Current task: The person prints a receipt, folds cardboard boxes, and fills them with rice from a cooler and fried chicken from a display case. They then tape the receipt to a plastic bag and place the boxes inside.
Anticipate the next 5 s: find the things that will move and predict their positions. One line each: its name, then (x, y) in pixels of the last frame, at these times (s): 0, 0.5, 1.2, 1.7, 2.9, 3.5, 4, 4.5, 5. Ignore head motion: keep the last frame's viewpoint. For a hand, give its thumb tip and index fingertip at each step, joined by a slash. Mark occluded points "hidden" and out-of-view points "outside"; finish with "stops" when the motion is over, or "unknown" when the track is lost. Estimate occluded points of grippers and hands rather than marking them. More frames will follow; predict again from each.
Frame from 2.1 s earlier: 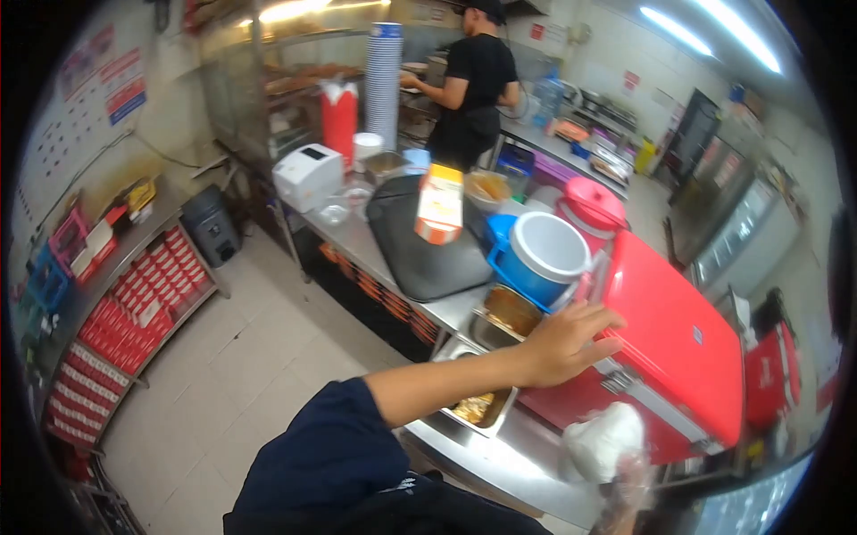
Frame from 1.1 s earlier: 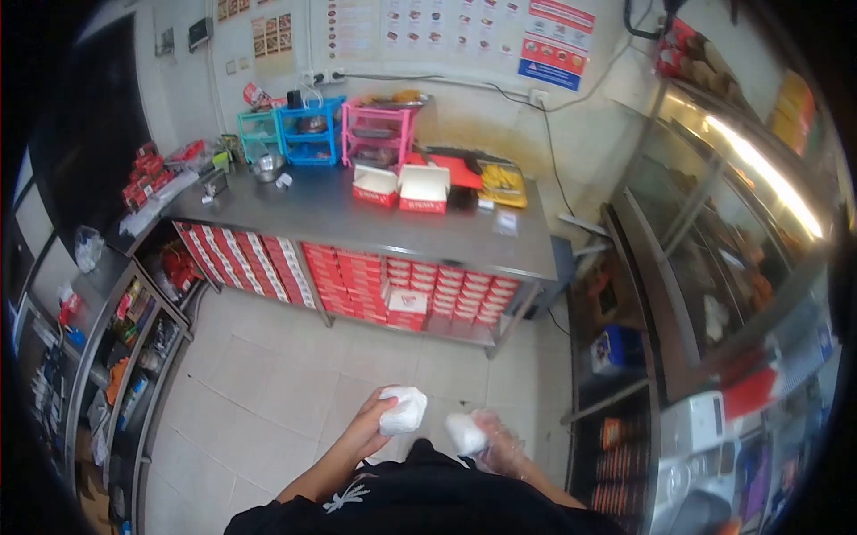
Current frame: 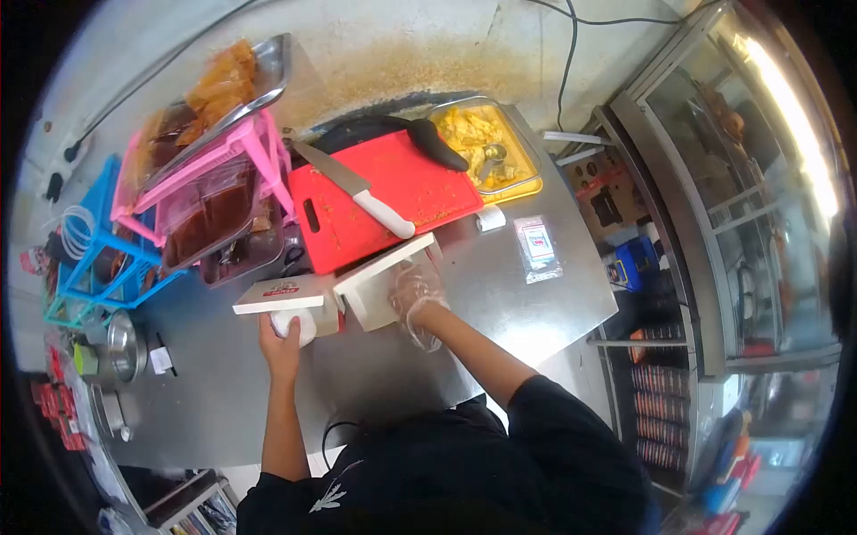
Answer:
sliding glass display case door: (763, 281) (763, 281) (763, 281) (763, 281) (758, 264) (780, 240) (781, 201) (788, 216) (793, 214)
left hand: (292, 320)/(274, 307) (291, 300)/(285, 288) (291, 347)/(281, 339) (593, 312)/(583, 301) (760, 307)/(775, 301) (770, 276)/(777, 258) (769, 266)/(775, 251) (761, 266)/(767, 254) (765, 270)/(771, 258)
right hand: (392, 289)/(400, 276) (400, 305)/(401, 287) (489, 329)/(487, 310) (693, 340)/(690, 330) (794, 313)/(803, 320) (797, 306)/(798, 307) (785, 287)/(784, 283) unknown

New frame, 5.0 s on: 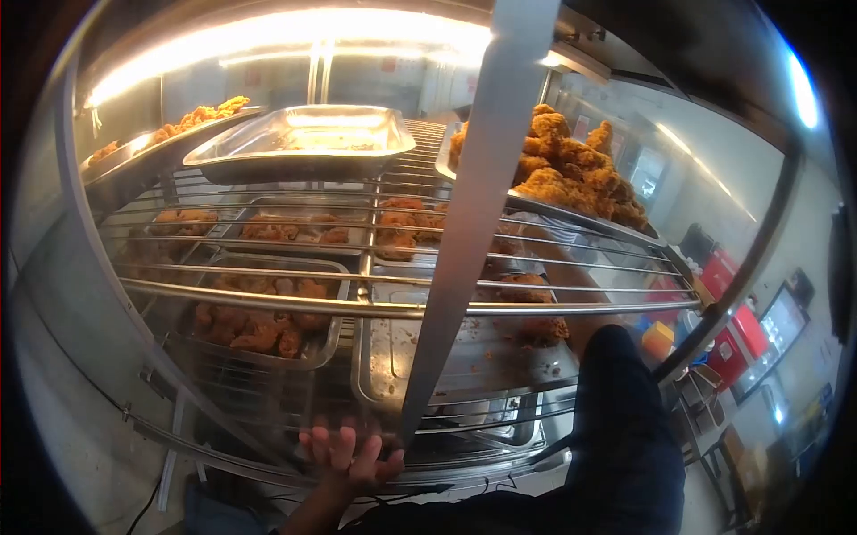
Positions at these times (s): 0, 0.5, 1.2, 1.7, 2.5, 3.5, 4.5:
sliding glass display case door: (301, 247) (302, 258) (314, 251) (294, 245) (455, 484) (370, 501) (370, 501)
left hand: (399, 457)/(375, 442) (408, 452)/(390, 437) (407, 463)/(386, 441) (412, 456)/(389, 439) (550, 524)/(552, 507) unknown

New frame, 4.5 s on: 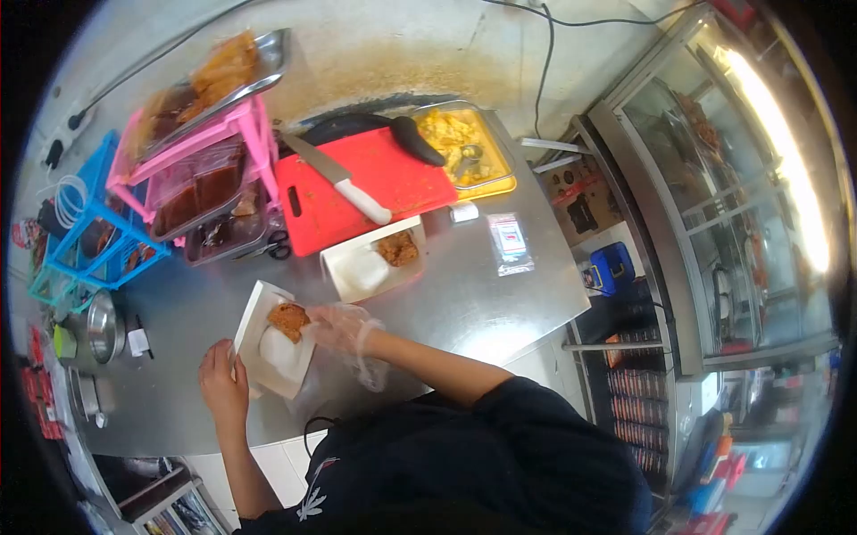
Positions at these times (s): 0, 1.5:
small red and white cardboard box: (274, 340) (345, 275)
fried chicken piece: (288, 320) (351, 265)
white paper receipt: (463, 211) (481, 223)
left hand: (235, 359)/(232, 347) (474, 219)/(468, 207)
right hand: (309, 333)/(312, 319) (498, 217)/(494, 204)

